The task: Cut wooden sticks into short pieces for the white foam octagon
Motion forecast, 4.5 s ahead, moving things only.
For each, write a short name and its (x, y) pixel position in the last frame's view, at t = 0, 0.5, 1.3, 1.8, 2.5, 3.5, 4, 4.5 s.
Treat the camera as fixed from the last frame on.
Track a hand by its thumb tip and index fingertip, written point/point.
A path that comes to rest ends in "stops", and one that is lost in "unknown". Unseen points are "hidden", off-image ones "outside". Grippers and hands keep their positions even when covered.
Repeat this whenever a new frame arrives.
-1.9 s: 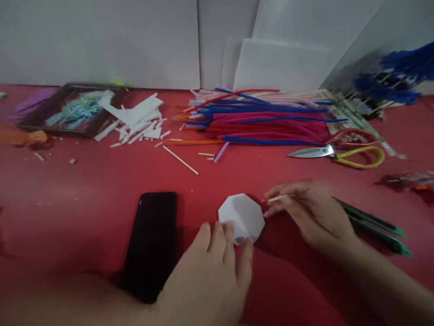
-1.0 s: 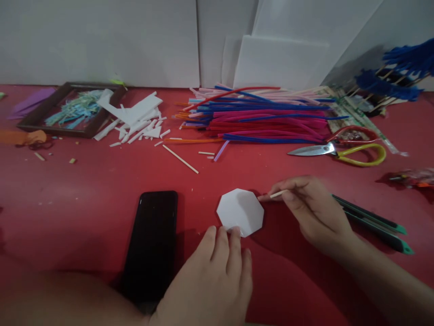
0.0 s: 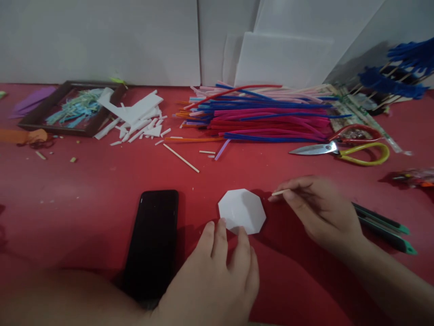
white foam octagon: (242, 212) (242, 211) (244, 217) (244, 217) (265, 227) (266, 233) stops
short wooden stick: (280, 192) (266, 195) (263, 198) (262, 200) (258, 201) (251, 209) stops
left hand: (249, 281)/(254, 251) (244, 255)/(257, 224) (244, 253)/(255, 230) (239, 252)/(250, 227) (264, 299)/(267, 264) (256, 276)/(260, 253) stops
right hand: (285, 192)/(282, 192) (271, 196)/(263, 194) (267, 199)/(258, 198) (268, 201)/(257, 203) (263, 199)/(255, 199) (259, 207)/(253, 210) (259, 208)/(250, 212) (259, 210)/(250, 215)

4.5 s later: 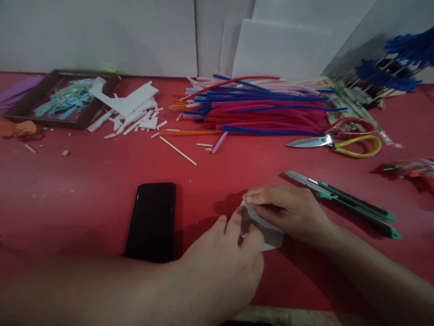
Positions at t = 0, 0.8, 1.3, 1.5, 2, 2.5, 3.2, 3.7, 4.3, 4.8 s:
white foam octagon: (261, 224) (261, 224) (263, 224) (263, 224) (244, 224) (243, 222) (237, 212) stops
short wooden stick: (245, 200) (247, 200) (247, 199) (248, 200) (256, 200) (265, 193) (265, 190) (261, 205) stops
left hand: (252, 264)/(255, 242) (248, 267)/(260, 242) (249, 269)/(259, 242) (249, 268)/(259, 243) (230, 247)/(229, 217) (258, 251)/(273, 237) (240, 232)/(246, 213) (237, 233)/(244, 215) (236, 233)/(244, 214) (234, 232)/(242, 213)
right hand: (254, 201)/(246, 206) (254, 199)/(244, 205) (255, 197)/(245, 200) (255, 196)/(247, 199) (261, 199)/(257, 201) (267, 188)/(266, 185) (264, 190)/(267, 183) (267, 204)/(258, 205) (267, 204)/(258, 207) (267, 208)/(256, 212)

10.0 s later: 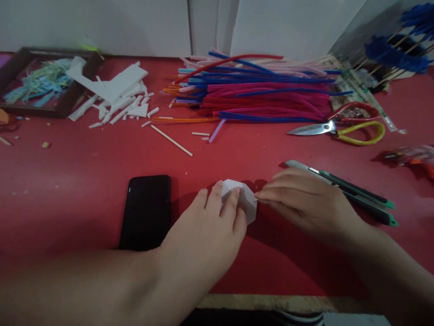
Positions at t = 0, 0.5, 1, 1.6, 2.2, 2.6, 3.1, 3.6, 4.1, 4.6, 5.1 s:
white foam octagon: (235, 203) (235, 203) (234, 202) (231, 204) (236, 216) (238, 219) (241, 218) stops
short wooden stick: (258, 199) (258, 199) (259, 198) (276, 175) (264, 184) (254, 191) (250, 191) stops
left hand: (235, 224)/(241, 205) (234, 224)/(242, 203) (233, 223)/(239, 204) (213, 221)/(223, 197) (225, 224)/(243, 209) (234, 239)/(243, 215) (250, 244)/(248, 219) (251, 243)/(249, 219) (252, 247)/(250, 221) (248, 250)/(246, 224) (249, 248)/(249, 221)
right hand: (267, 199)/(254, 202) (263, 199)/(259, 203) (266, 196)/(263, 199) (285, 176)/(274, 173) (265, 186)/(264, 181) (255, 191)/(252, 187) (257, 190)/(249, 189) (257, 190)/(248, 192) (257, 192)/(247, 195) (259, 191)/(247, 190) (256, 190)/(247, 190)

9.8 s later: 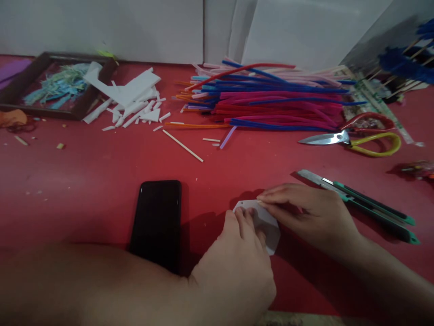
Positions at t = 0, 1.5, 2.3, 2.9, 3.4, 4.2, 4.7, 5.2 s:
white foam octagon: (256, 228) (255, 227) (255, 225) (245, 211) (249, 206) (251, 209) (253, 217) (263, 224)
short wooden stick: (260, 201) (260, 201) (292, 180) (285, 209) (283, 192) (277, 195) (276, 204) (276, 197)
left hand: (261, 261)/(261, 233) (260, 259)/(261, 232) (254, 251)/(255, 223) (229, 233)/(251, 185) (232, 239)/(244, 186) (231, 229)/(251, 189) (229, 226)/(258, 187) (233, 245)/(269, 190)
right hand: (266, 200)/(257, 204) (269, 200)/(256, 203) (292, 184)/(292, 177) (288, 210)/(282, 207) (287, 193)/(282, 191) (283, 198)/(278, 198) (279, 204)/(279, 206) (281, 199)/(280, 198)

